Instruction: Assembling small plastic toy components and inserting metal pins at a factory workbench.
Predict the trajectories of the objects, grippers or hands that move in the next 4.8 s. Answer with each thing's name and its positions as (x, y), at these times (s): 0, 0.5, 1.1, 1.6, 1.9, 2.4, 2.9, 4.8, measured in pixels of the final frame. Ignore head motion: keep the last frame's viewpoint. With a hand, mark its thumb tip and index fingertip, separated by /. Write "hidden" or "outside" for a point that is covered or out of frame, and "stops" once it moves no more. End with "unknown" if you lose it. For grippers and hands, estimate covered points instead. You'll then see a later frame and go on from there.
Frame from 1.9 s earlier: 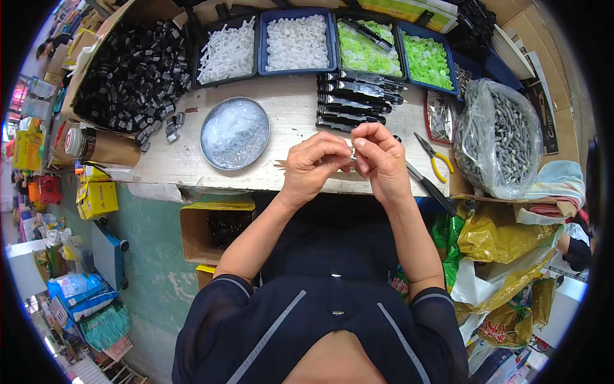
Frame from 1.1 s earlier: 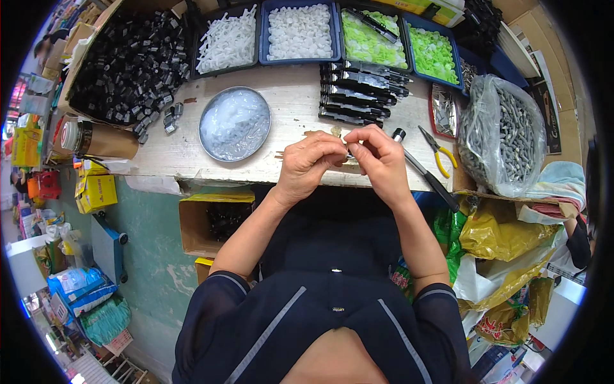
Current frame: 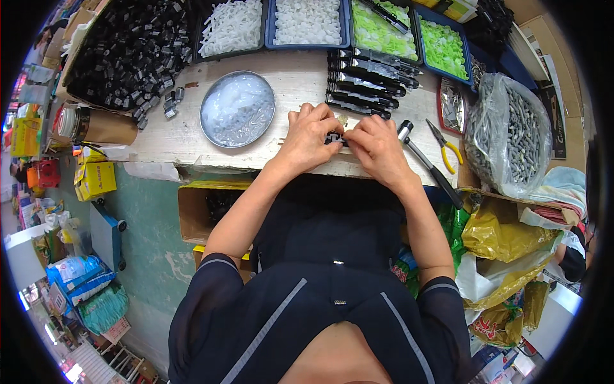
black toy body shell: (337, 139) (366, 142) (366, 142) (366, 142) (366, 142) hidden hidden (344, 139)
small green plastic gear: hidden hidden hidden (449, 32) (415, 117) (381, 135) (368, 131) (346, 138)
thin metal pin: hidden hidden hidden (460, 100) (429, 118) (384, 126) (369, 130) hidden
left hand: (337, 147)/(338, 136) (392, 110)/(392, 95) (430, 55)/(430, 54) (452, 42)/(449, 40) (408, 121)/(413, 111) (377, 141)/(381, 128) (367, 134)/(368, 129) (338, 146)/(337, 142)
right hand: (354, 144)/(351, 138) (446, 119)/(445, 116) (448, 116)/(446, 109) (462, 107)/(461, 101) (435, 117)/(437, 109) (391, 128)/(392, 122) (376, 140)/(376, 131) (356, 145)/(356, 140)

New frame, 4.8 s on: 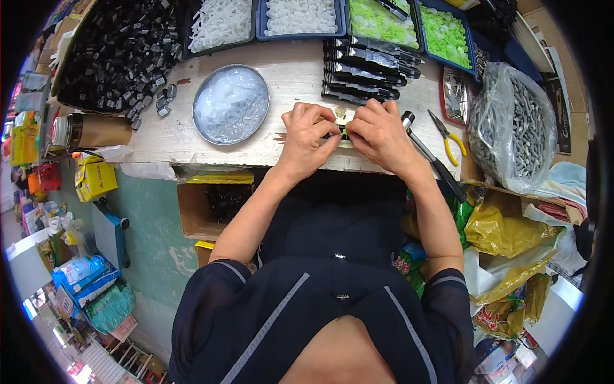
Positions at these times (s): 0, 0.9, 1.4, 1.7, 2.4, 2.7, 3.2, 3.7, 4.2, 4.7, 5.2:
black toy body shell: (342, 132) (348, 134) (341, 134) (341, 134) (341, 134) (341, 134) (341, 134) (341, 134) (341, 134) (354, 137) (352, 136)
white plastic stick: hidden hidden hidden hidden (242, 68) (252, 77) (271, 93) (313, 108) (327, 125) (350, 130) hidden
gray cylindrical spring part: hidden hidden hidden hidden hidden hidden (400, 115) (338, 115) (345, 128) (372, 134) (364, 135)
left hand: (335, 139)/(335, 135) (337, 137)/(339, 128) (308, 78)/(303, 64) (241, 25)/(239, 19) (240, 73)/(240, 69) (258, 86)/(260, 83) (263, 94)/(266, 91) (306, 104)/(309, 99) (326, 111)/(331, 117) (341, 137)/(341, 121) (342, 140)/(342, 128)
right hand: (355, 138)/(354, 132) (479, 106)/(478, 96) (514, 133)/(514, 121) (513, 125)/(514, 118) (525, 123)/(528, 119) (504, 114)/(509, 105) (410, 128)/(407, 109) (349, 125)/(348, 109) (361, 136)/(355, 122) (385, 141)/(385, 132) (378, 141)/(378, 131)

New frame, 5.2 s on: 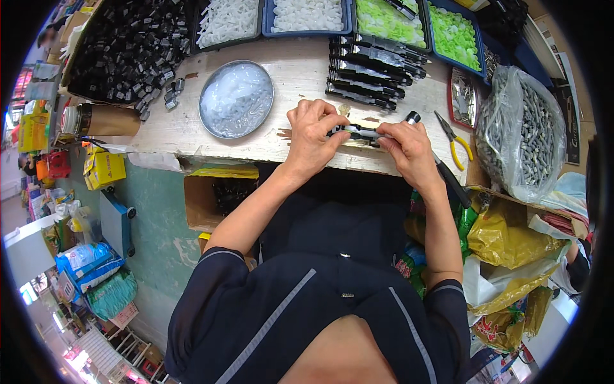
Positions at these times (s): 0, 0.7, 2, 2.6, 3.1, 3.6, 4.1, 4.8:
black toy body shell: (355, 134) (359, 135) (353, 138) (354, 141) (360, 134) (337, 133) (333, 130) (355, 133)
black toy cover shell: hidden hidden outside outside (374, 113) (337, 128) (332, 127) (355, 129)
left hand: (346, 138)/(346, 126) (347, 136)/(347, 133) (344, 144)/(349, 135) (343, 143)/(343, 136) (337, 126)/(342, 114) (320, 138)/(322, 109) (318, 137)/(324, 114) (312, 133)/(351, 130)
right hand: (381, 141)/(382, 131) (378, 132)/(388, 135) outside outside (390, 113)/(394, 76) (350, 139)/(347, 118) (339, 138)/(335, 120) (418, 146)/(420, 134)

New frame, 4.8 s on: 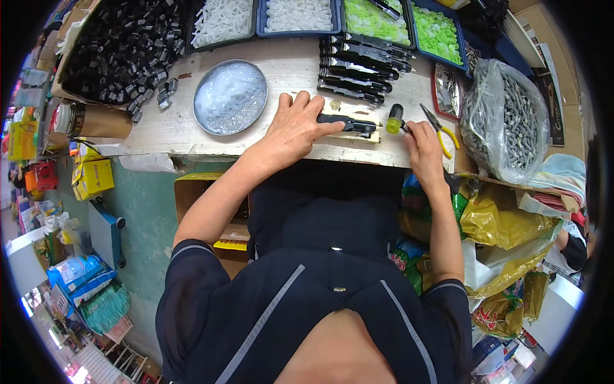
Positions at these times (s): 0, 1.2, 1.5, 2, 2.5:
yellow-faced mallet: (422, 151) (386, 142) (381, 131) (419, 142) (418, 142)
black toy body shell: (345, 127) (338, 123) (335, 124) (346, 126) (381, 57)
black toy cover shell: (345, 123) (337, 120) (335, 121) (345, 123) (381, 54)
left hand: (304, 128)/(341, 124) (312, 123)/(331, 91) (319, 143)/(327, 126) (323, 133)/(332, 117) (353, 64)/(369, 53)
right hand: (407, 137)/(408, 126) (364, 124)/(364, 111) (350, 111)/(354, 109) (396, 120)/(396, 109) (427, 63)/(419, 56)

